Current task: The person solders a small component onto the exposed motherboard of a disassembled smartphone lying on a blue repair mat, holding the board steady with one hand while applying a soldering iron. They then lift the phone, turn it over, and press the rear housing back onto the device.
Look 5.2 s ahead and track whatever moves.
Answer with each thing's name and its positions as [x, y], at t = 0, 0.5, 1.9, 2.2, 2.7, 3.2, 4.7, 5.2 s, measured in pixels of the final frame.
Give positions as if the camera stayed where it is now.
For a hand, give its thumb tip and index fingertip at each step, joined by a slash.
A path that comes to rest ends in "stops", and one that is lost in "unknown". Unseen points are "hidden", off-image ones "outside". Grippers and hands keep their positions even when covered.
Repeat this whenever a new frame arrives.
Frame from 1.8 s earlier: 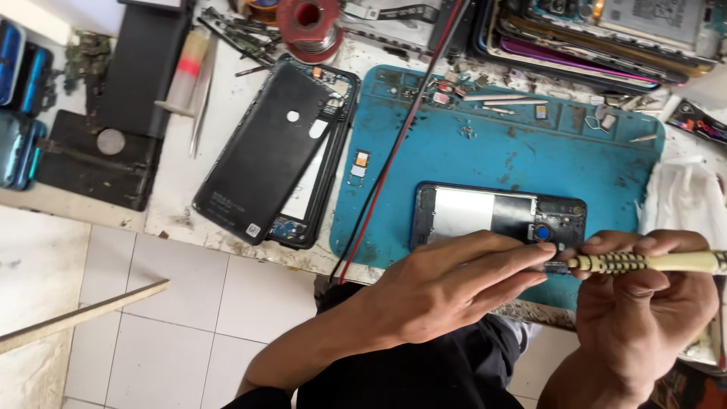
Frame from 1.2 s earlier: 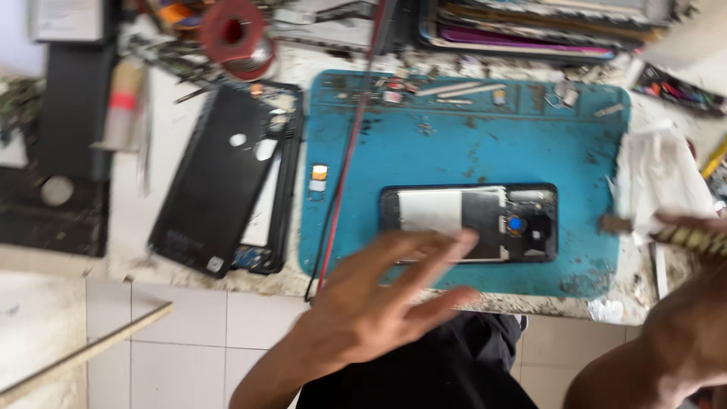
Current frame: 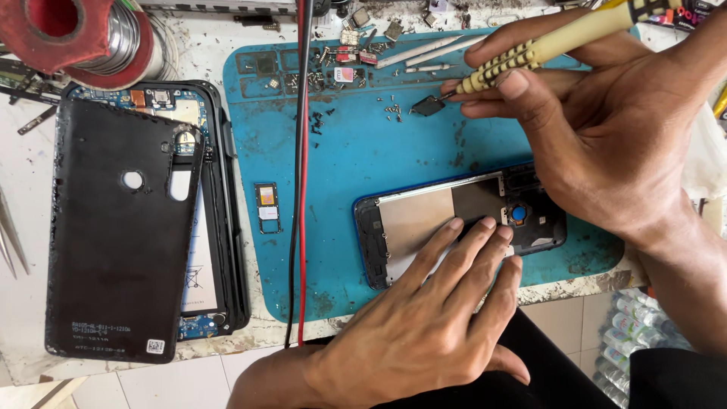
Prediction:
cream-handled screwdriver: [557, 48] [678, 238] [633, 317] [636, 318] [644, 321] [630, 316] [623, 236] [621, 237]
left hand: [532, 380]/[505, 257] [496, 275]/[478, 239] [524, 311]/[517, 298] [519, 297]/[517, 280] [538, 305]/[535, 290] [524, 301]/[525, 285] [520, 309]/[487, 246] [516, 308]/[487, 244]
right hand: [525, 66]/outside [708, 227]/[667, 213] [612, 300]/[561, 295] [618, 308]/[560, 297] [674, 322]/[661, 297] [627, 306]/[567, 300] [609, 226]/[612, 199] [602, 234]/[607, 202]

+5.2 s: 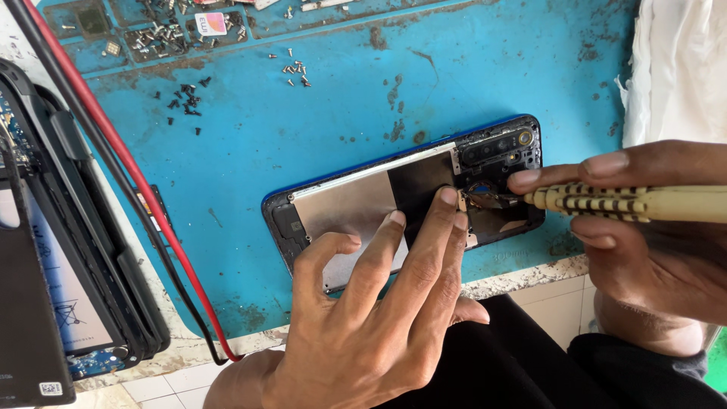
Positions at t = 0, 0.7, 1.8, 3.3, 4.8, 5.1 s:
cream-handled screwdriver: [625, 203] [620, 223] [597, 222] outside [699, 300] [696, 297]
left hand: [487, 300]/[449, 227] [481, 302]/[449, 229] [487, 304]/[449, 215] outside/[464, 238] [444, 303]/[426, 305] [442, 287]/[434, 298]
right hand: [600, 199]/[609, 159] [569, 234]/[571, 193] [555, 277]/[574, 200] [514, 91]/outside [689, 316]/[664, 256] [673, 316]/[646, 257]

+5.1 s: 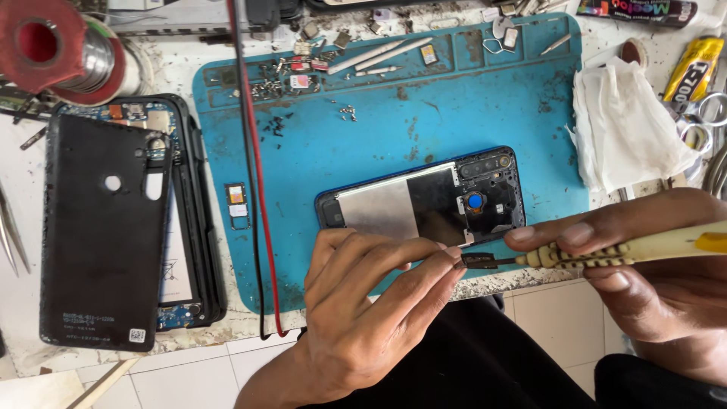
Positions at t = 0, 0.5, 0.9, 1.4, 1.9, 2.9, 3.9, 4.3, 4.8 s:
cream-handled screwdriver: [619, 251] [617, 278] [611, 280] [603, 265] [559, 278] [555, 268] [589, 274] [593, 272] [574, 116]
left hand: [452, 263]/[447, 257] [466, 266]/[451, 230] [461, 293]/[456, 241] [459, 293]/[458, 238] [457, 294]/[457, 238] [448, 290]/[457, 238] [432, 273]/[461, 232] [425, 274]/[452, 239] [432, 295]/[457, 237]
right hand: [604, 261]/[590, 233] [600, 287]/[570, 251] [583, 290]/[566, 255] [575, 275]/[549, 240] [589, 334]/[529, 246] [541, 327]/[531, 252] [577, 306]/[569, 253] [548, 338]/[544, 246] [554, 123]/[546, 91]

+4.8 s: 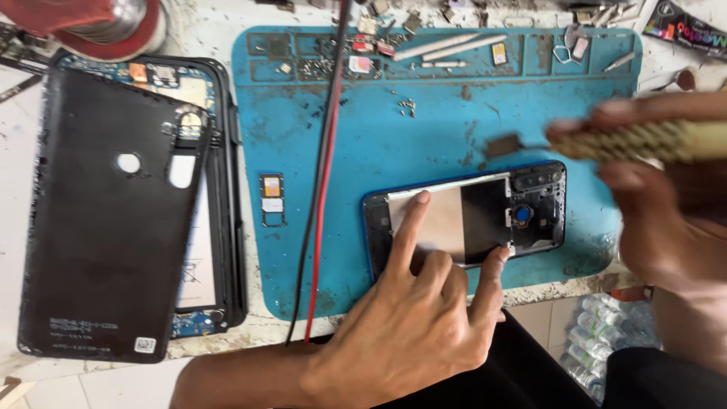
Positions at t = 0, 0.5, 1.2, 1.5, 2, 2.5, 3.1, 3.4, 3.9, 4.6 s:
cream-handled screwdriver: [636, 142] [533, 38] [644, 285] [634, 285] [625, 292] [617, 316] [667, 230] [658, 233] [652, 238] [677, 231]
left hand: [467, 306]/[499, 250] [458, 296]/[496, 246] [495, 293]/[477, 255] [479, 279]/[479, 262] [475, 276]/[473, 264] [481, 268]/[486, 254] [550, 283]/[549, 222] [570, 299]/[546, 214] [575, 292]/[549, 211] [566, 286]/[547, 213]
right hand: [612, 147]/[611, 113] [484, 67]/[485, 38] [662, 304]/[640, 269] [642, 295]/[620, 264] [624, 302]/[611, 275] [598, 296]/[559, 277] [640, 238]/[660, 204] [628, 237]/[654, 202] [619, 242]/[648, 202] [629, 218]/[693, 166]

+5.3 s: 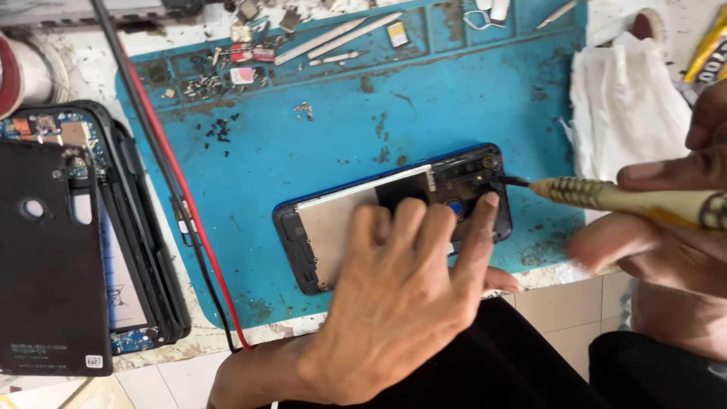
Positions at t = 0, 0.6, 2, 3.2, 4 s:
cream-handled screwdriver: [625, 198] [610, 191] [620, 99] [623, 317] [611, 323]
left hand: [518, 284]/[492, 193] [306, 136]/[278, 112] [305, 137]/[287, 126] [494, 336]/[446, 347] [446, 310]/[381, 305]
right hand: [570, 172]/[640, 99] [556, 169]/[630, 98] [568, 127]/[576, 117] [622, 290]/[547, 306] [622, 291]/[539, 290]

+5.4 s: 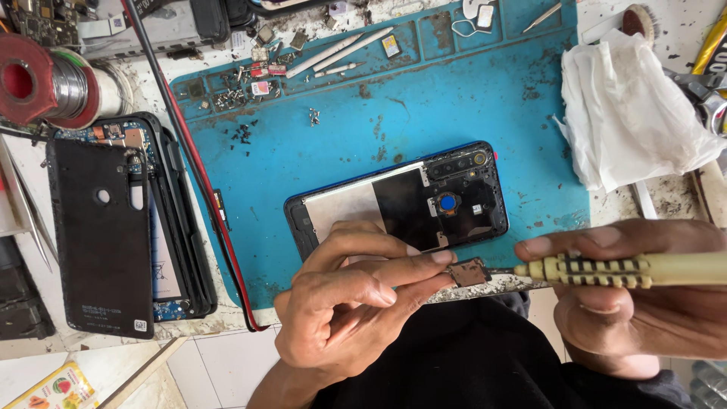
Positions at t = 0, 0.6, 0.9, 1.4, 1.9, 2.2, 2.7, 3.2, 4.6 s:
cream-handled screwdriver: [625, 270] [623, 268] [620, 275] [615, 295] [616, 281] [645, 282] [666, 280] [643, 321] [615, 289]
left hand: [449, 285]/[386, 274] [448, 275]/[406, 249] [448, 273]/[402, 252] [449, 256]/[412, 252] [453, 266]/[413, 248] [469, 275]/[446, 238] [480, 288]/[471, 246] [484, 285]/[477, 239] [309, 132]/[292, 138]
right hand: [591, 245]/[528, 266] [590, 237]/[528, 260] [596, 244]/[528, 265] [587, 270]/[518, 266] [575, 256]/[523, 261] [629, 251]/[559, 254] [649, 276]/[664, 255] [641, 328]/[607, 293] [611, 344]/[571, 270]

